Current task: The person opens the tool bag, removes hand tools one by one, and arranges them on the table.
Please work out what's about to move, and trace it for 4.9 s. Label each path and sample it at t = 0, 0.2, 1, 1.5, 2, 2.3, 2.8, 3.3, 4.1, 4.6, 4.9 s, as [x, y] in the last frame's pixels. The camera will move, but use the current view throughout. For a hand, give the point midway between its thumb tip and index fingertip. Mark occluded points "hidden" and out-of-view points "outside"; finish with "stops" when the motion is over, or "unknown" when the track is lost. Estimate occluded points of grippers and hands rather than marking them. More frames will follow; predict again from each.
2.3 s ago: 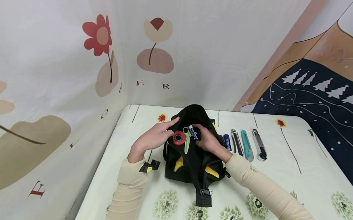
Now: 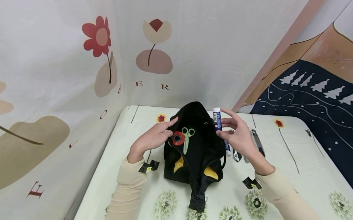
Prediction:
blue and white glue stick: [217, 120] [227, 120] [250, 124] [263, 128] [267, 131] [269, 132] [269, 136] [267, 142] [265, 144] stops
right hand: [215, 121] [224, 120] [248, 124] [260, 129] [265, 131] [267, 132] [268, 137] [266, 143] [264, 145] [265, 143] [266, 141]

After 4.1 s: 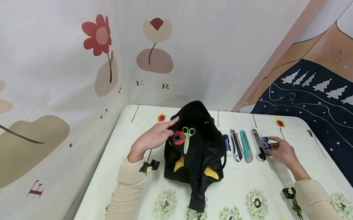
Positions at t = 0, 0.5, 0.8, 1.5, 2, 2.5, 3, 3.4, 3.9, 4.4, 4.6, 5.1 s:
right hand: [265, 145] [266, 143] [267, 141] [256, 130] [236, 125] [218, 123] [199, 119] [189, 120] [182, 128] [182, 132] stops

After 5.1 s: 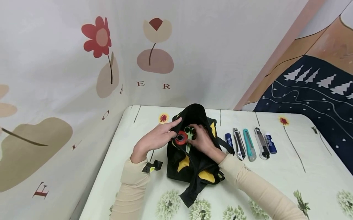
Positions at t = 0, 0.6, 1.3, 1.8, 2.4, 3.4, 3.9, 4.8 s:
light green scissors: [189, 137] [190, 138] [192, 138] [193, 138] [193, 138] [195, 136] [194, 136] [206, 130]
right hand: [183, 133] [181, 136] [185, 136] [187, 133] [186, 134] [185, 128] [185, 127] [199, 119]

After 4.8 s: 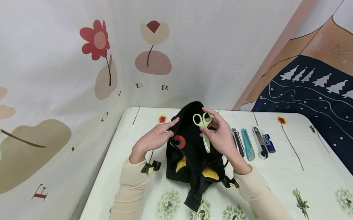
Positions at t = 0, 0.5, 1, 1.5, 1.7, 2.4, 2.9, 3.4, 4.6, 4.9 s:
light green scissors: [204, 130] [223, 127] [251, 128] hidden hidden [311, 134] [305, 134] [293, 136] [282, 143] [283, 143]
right hand: [197, 119] [215, 116] [237, 115] [265, 117] [273, 118] [292, 121] [289, 123] [283, 127] [278, 137] [278, 137]

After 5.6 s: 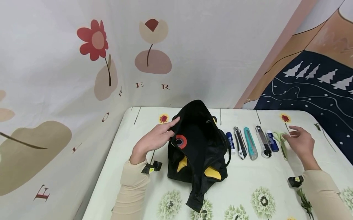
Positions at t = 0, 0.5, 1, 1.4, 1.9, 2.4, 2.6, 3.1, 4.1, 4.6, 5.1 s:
right hand: [285, 132] [284, 119] [278, 111] [268, 112] [237, 118] [205, 124] [198, 127] [186, 131] [179, 138] [178, 141] [176, 143]

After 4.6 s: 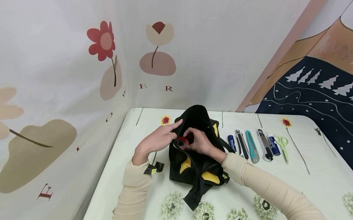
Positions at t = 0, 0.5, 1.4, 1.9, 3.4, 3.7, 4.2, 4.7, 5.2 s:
red tape roll: [183, 143] [184, 143] [186, 140] [189, 137] [201, 133] [210, 133] [231, 130] [272, 125] [310, 125]
right hand: [180, 142] [178, 145] [182, 143] [182, 138] [194, 134] [202, 135] [225, 132] [264, 125] [303, 120]

